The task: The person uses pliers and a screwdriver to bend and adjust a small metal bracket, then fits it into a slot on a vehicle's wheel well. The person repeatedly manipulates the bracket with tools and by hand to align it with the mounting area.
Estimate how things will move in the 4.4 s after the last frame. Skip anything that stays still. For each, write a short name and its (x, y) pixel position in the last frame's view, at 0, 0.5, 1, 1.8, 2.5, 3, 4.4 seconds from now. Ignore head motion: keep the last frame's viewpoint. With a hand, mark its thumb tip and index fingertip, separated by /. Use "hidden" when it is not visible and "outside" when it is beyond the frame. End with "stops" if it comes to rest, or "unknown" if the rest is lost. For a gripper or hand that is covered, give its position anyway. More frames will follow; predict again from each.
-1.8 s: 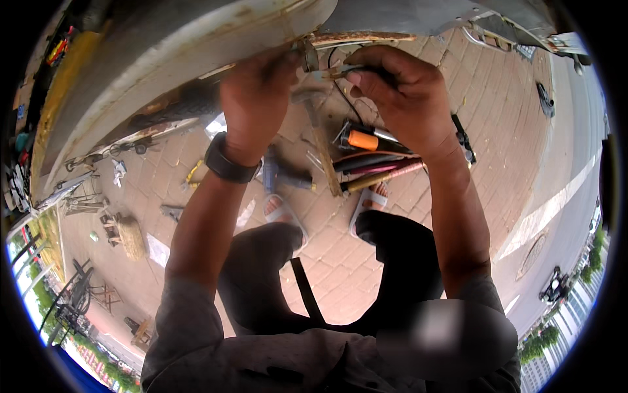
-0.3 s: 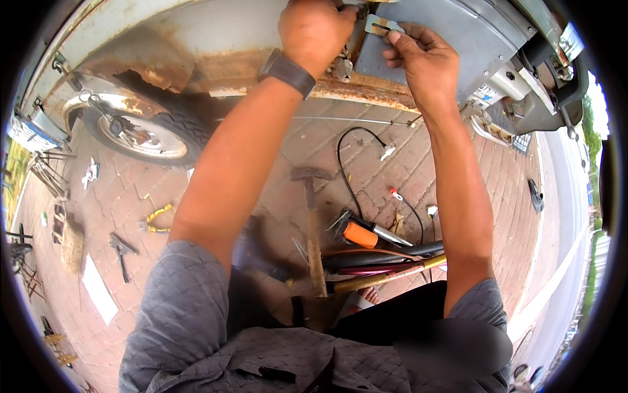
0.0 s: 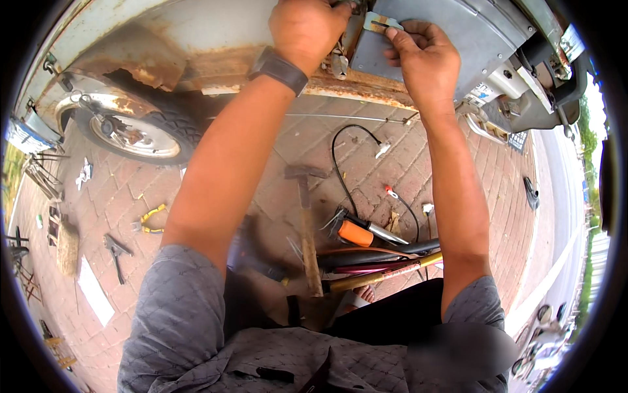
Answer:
left hand: (353, 2)/(332, 10) (352, 4)/(336, 4) (351, 4)/(337, 6) (354, 7)/(341, 6) (356, 4)/(343, 4) (354, 6)/(344, 6) (351, 7)/(335, 17)

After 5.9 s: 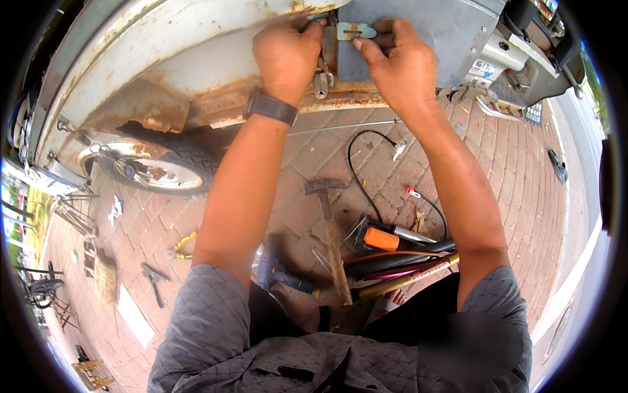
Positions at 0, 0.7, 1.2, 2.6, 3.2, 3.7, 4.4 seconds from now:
slotted pale blue metal latch plate: (354, 31) (346, 34) (332, 40) (181, 230) (189, 245) (199, 235) (218, 215)
small metal catch bracket: (318, 18) (321, 17) (292, 60) hidden hidden hidden hidden
yellow and blue handled pliers: (181, 249) (181, 249) (181, 249) (181, 249) (181, 249) (181, 249) (224, 224)
left hand: (324, 21)/(312, 34) (322, 21)/(314, 36) (295, 45)/(295, 31) (179, 235)/(186, 230) (188, 244)/(195, 247) (196, 246)/(195, 259) (224, 229)/(223, 223)
right hand: (360, 41)/(380, 34) (358, 37)/(365, 34) (350, 42)/(350, 37) (279, 224)/(285, 223) (272, 277)/(276, 270) (280, 289)/(282, 281) (259, 208)/(247, 225)

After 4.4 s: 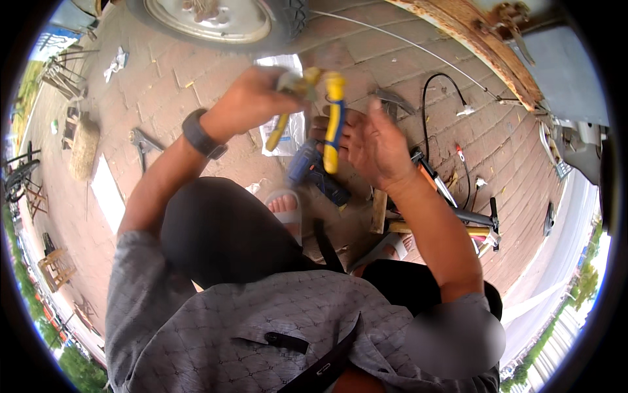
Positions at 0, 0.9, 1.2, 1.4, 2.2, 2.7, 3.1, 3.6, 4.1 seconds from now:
slotted pale blue metal latch plate: (290, 84) (443, 84) (452, 84) (459, 90) (457, 103) (435, 109) (432, 107) (430, 108) (430, 99)
yellow and blue handled pliers: (309, 98) (471, 176) (482, 166) (485, 167) (479, 160) (461, 164) (455, 162) (451, 161) (451, 153)
left hand: (294, 104)/(292, 95) (429, 76)/(434, 74) (437, 82)/(439, 78) (442, 90)/(442, 83) (452, 111)/(452, 103) (454, 141)/(440, 129) (461, 137)/(438, 125) (463, 137)/(430, 136) (455, 132)/(427, 122)
right hand: (366, 97)/(324, 109) (452, 212)/(433, 190) (466, 209)/(447, 179) (471, 208)/(450, 175) (466, 203)/(457, 178) (450, 192)/(449, 171) (445, 184)/(448, 168) (441, 179)/(446, 163) (443, 174)/(444, 155)

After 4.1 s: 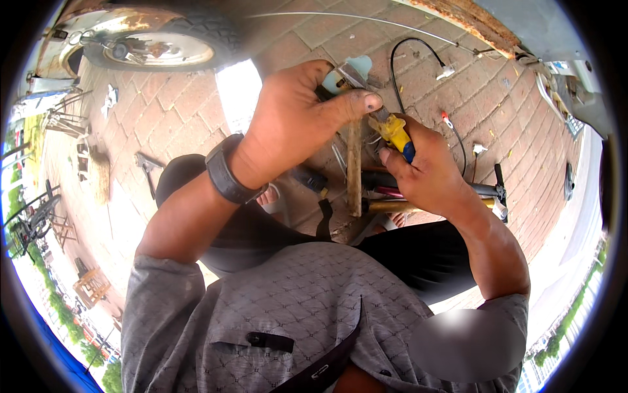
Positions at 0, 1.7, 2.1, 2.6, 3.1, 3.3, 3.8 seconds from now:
slotted pale blue metal latch plate: (347, 76) (337, 37) (374, 88) (439, 50) outside outside outside
small metal catch bracket: hidden hidden (343, 89) (388, 17) outside outside hidden
yellow and blue handled pliers: (390, 128) (316, 138) (308, 144) stops
left hand: (373, 106)/(346, 102) (308, 60)/(325, 33) (333, 91)/(354, 68) (367, 8)/(365, 0) outside unknown
right hand: (388, 152)/(388, 130) (334, 154)/(343, 127) (392, 95)/(381, 73) (451, 55)/(443, 43) outside outside outside

